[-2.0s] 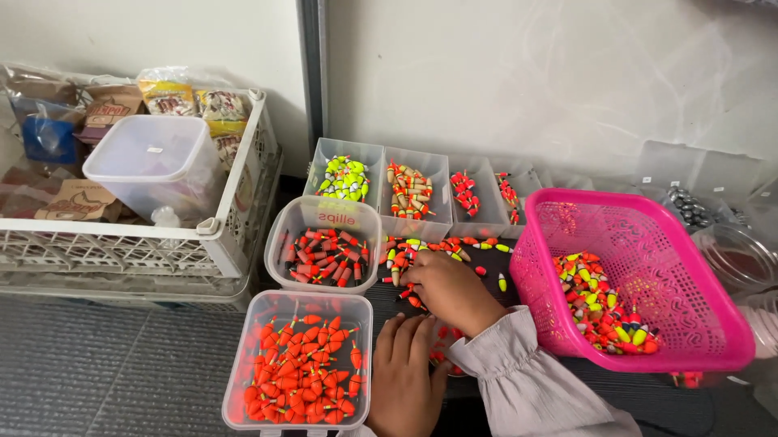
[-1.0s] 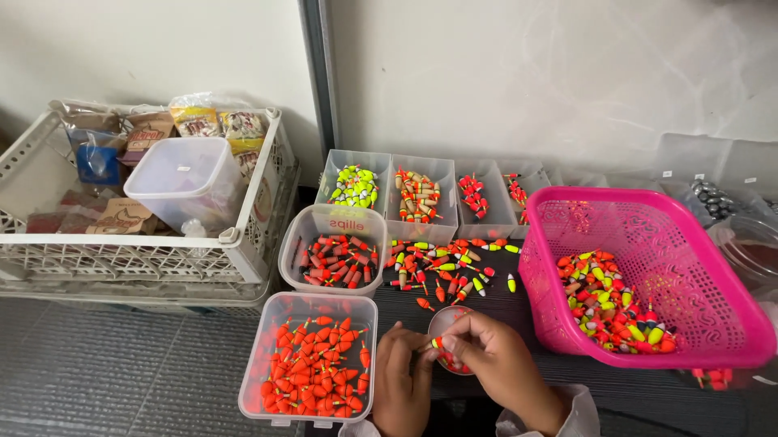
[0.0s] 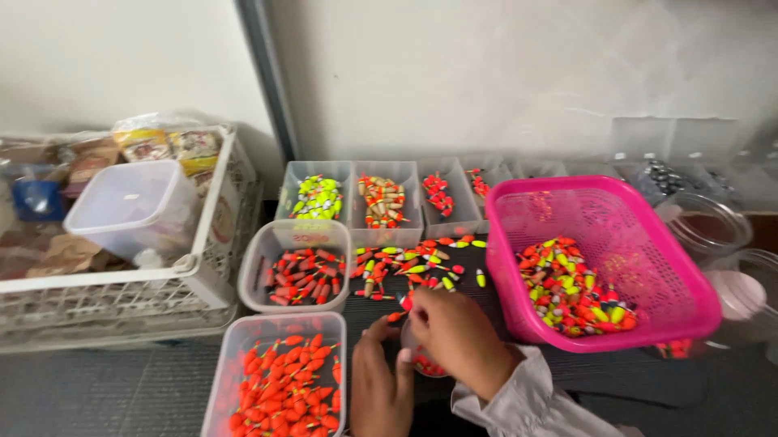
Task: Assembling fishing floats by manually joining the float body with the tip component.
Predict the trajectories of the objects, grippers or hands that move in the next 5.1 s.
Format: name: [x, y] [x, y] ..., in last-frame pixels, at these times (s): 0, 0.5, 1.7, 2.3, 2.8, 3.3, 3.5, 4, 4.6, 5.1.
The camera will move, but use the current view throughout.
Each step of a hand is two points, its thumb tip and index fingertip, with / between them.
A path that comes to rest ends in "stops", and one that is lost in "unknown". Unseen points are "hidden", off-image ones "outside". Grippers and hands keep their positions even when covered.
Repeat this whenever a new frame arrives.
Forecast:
small red and black float: [405, 300] [412, 355] hidden hidden hidden hidden hidden hidden hidden hidden
orange float: [395, 317] [395, 317] [395, 317] [395, 317] [395, 317] [395, 317] [396, 317] [406, 346] [409, 353] hidden
left hand: [401, 350]/[385, 322] [405, 354]/[411, 356] [397, 350]/[368, 312] [404, 354]/[409, 349] [414, 355]/[406, 356] [399, 353]/[398, 341] [393, 354]/[392, 348] [387, 344]/[398, 343] [407, 353]/[405, 356] [402, 347]/[397, 329]
right hand: [414, 314]/[421, 320] [426, 357]/[428, 357] [403, 291]/[411, 287] [413, 349]/[417, 348] [422, 353]/[426, 361] [379, 303]/[369, 299] [403, 315]/[397, 309] [405, 349]/[395, 342] [411, 338]/[401, 340] [414, 268]/[413, 268]

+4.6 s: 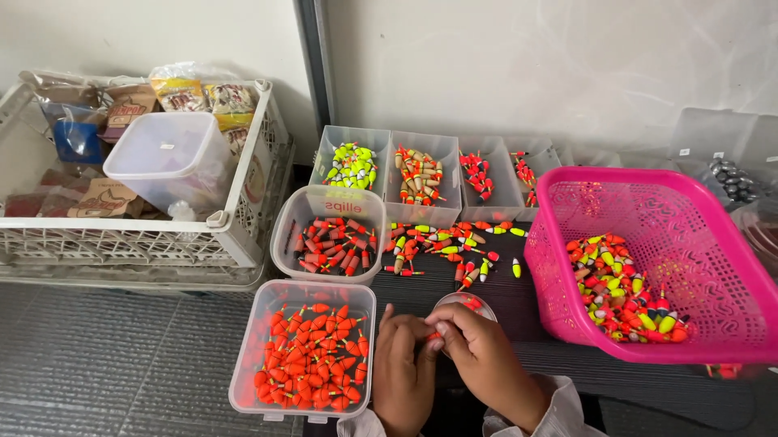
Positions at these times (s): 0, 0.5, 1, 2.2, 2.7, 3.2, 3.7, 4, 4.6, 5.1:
small red and black float: [408, 273] [408, 273] [417, 279] [578, 268] hidden hidden hidden hidden hidden hidden
tan float with yellow band and orange tip: hidden hidden hidden hidden hidden hidden [428, 331] [440, 334] [434, 267] hidden
left hand: [434, 337]/[431, 340] [429, 330]/[425, 311] [426, 327]/[406, 300] [455, 340]/[433, 313] [450, 339]/[436, 311] [445, 342]/[435, 315] [420, 336]/[435, 336] [435, 338]/[440, 345] [422, 329]/[426, 313] [430, 330]/[427, 316]
right hand: [439, 323]/[428, 323] [448, 250]/[447, 250] [422, 287]/[431, 287] [591, 282]/[584, 270] [533, 238]/[526, 221] [477, 289]/[459, 285] [442, 332]/[445, 331] [454, 327]/[456, 338] [453, 267]/[449, 276] [458, 249]/[452, 244]

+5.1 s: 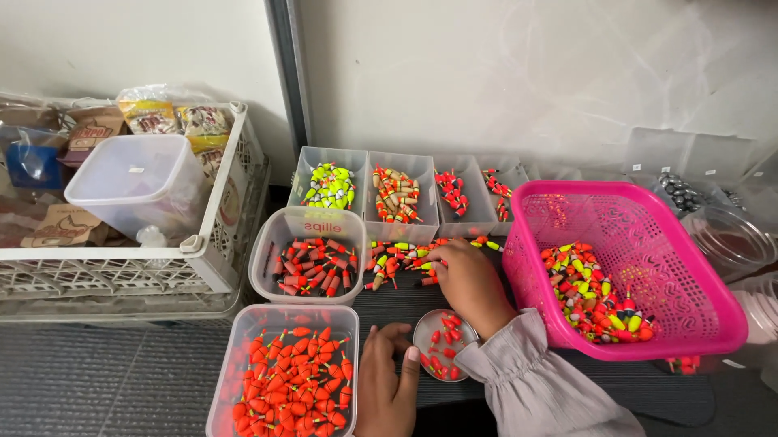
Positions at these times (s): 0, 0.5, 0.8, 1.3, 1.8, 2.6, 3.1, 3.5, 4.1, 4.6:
yellow and white float: hidden [424, 269] [427, 348] [429, 349] [411, 344] hidden hidden hidden hidden hidden
yellow and white float: hidden hidden hidden hidden hidden hidden [423, 276] [433, 355] [431, 355] [399, 251]
left hand: [413, 348]/[409, 333] [411, 346]/[405, 333] [414, 352]/[420, 353] [413, 354]/[420, 371] [394, 352]/[409, 376] [429, 356]/[419, 342] [413, 356]/[414, 339] [421, 353]/[419, 364] [432, 359]/[429, 354] [431, 354]/[408, 323]
right hand: [436, 264]/[430, 260] [431, 277]/[424, 266] [433, 351]/[425, 341] [423, 356]/[421, 347] [416, 348]/[412, 342] [430, 235]/[427, 237] [435, 290]/[441, 294] [446, 364]/[446, 358] [443, 349]/[449, 362] [411, 245]/[437, 274]

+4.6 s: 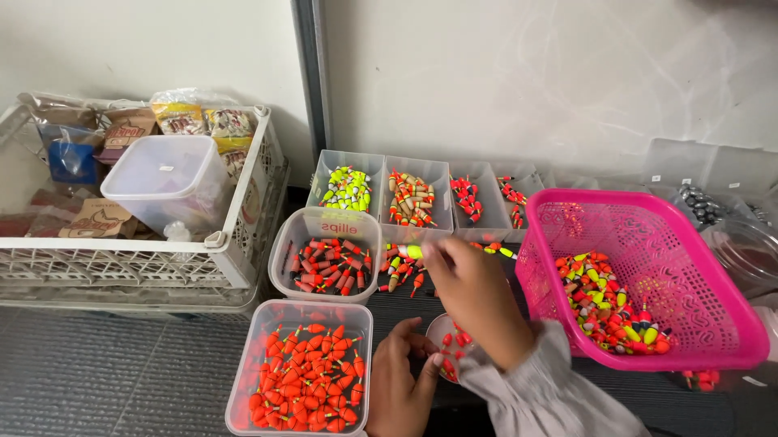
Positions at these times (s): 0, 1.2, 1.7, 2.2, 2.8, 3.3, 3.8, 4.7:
small red and black float: hidden [429, 338] [433, 353] [533, 271] hidden hidden hidden hidden
small round red float: [467, 299] [467, 299] [467, 299] [467, 299] hidden hidden [436, 361] [432, 360]
left hand: [441, 353]/[419, 323] [421, 352]/[430, 352] [428, 352]/[427, 360] [438, 350]/[422, 328] [435, 352]/[425, 329] [437, 353]/[429, 334] [432, 352]/[437, 366] [437, 357]/[438, 358]
right hand: [424, 246]/[449, 274] [437, 341]/[436, 337] [441, 343]/[448, 353] [542, 282]/[534, 280] [484, 310]/[477, 294] [462, 277]/[467, 276] [455, 367]/[448, 357] [446, 347]/[447, 352]

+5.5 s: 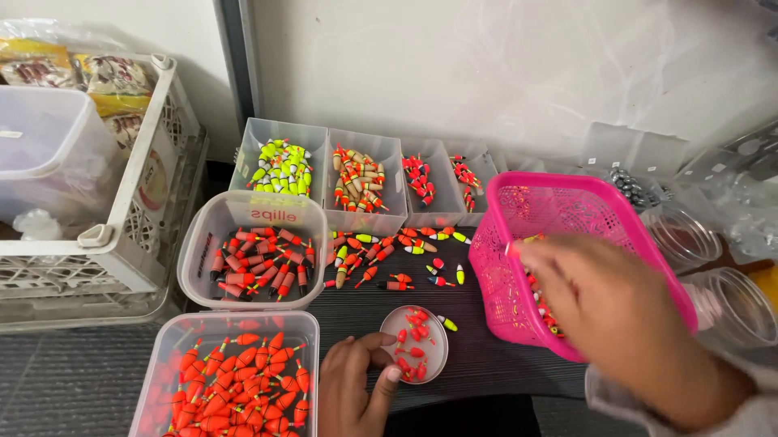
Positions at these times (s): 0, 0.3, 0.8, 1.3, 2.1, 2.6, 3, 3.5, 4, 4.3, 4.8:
small red and navy float: [439, 282] [439, 282] [439, 282] [426, 288] [401, 364] [397, 329] hidden hidden hidden hidden hidden
reddish-brown float with black end: [396, 285] [396, 285] [396, 285] [396, 285] [396, 285] [396, 285] [396, 285] [396, 285] [402, 315] [393, 375] [392, 355]
left hand: [396, 367]/[393, 342] [396, 363]/[393, 342] [401, 362]/[394, 339] [398, 361]/[390, 334] [387, 359]/[395, 373] [393, 359]/[374, 328] [390, 356]/[360, 317] [397, 362]/[385, 335] [384, 357]/[362, 319] [381, 359]/[385, 372] [386, 364]/[387, 356]
right hand: [531, 265]/[515, 251] [532, 143]/[529, 125] [451, 313]/[443, 285] [432, 302]/[435, 301] [416, 365]/[415, 361] [410, 320]/[407, 330] [445, 262]/[445, 239] [432, 299]/[428, 277] [406, 325]/[402, 317] [402, 377]/[390, 368] [409, 345]/[392, 346]

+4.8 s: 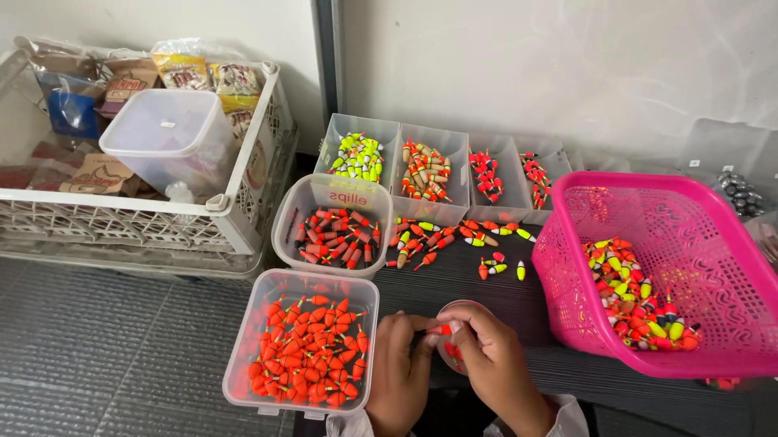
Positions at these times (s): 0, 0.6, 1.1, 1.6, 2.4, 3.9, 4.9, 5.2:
left hand: [433, 334]/[435, 328] [436, 337]/[426, 326] [444, 343]/[432, 319] [438, 336]/[422, 307] [436, 337]/[435, 330] [424, 332]/[414, 299] [435, 334]/[433, 326] [430, 329]/[436, 334]
right hand: [456, 321]/[440, 320] [456, 303]/[443, 300] [446, 240]/[436, 234] [444, 263]/[445, 260] [450, 321]/[450, 331] [426, 293]/[425, 291] [441, 326]/[441, 333] [447, 330]/[449, 338]

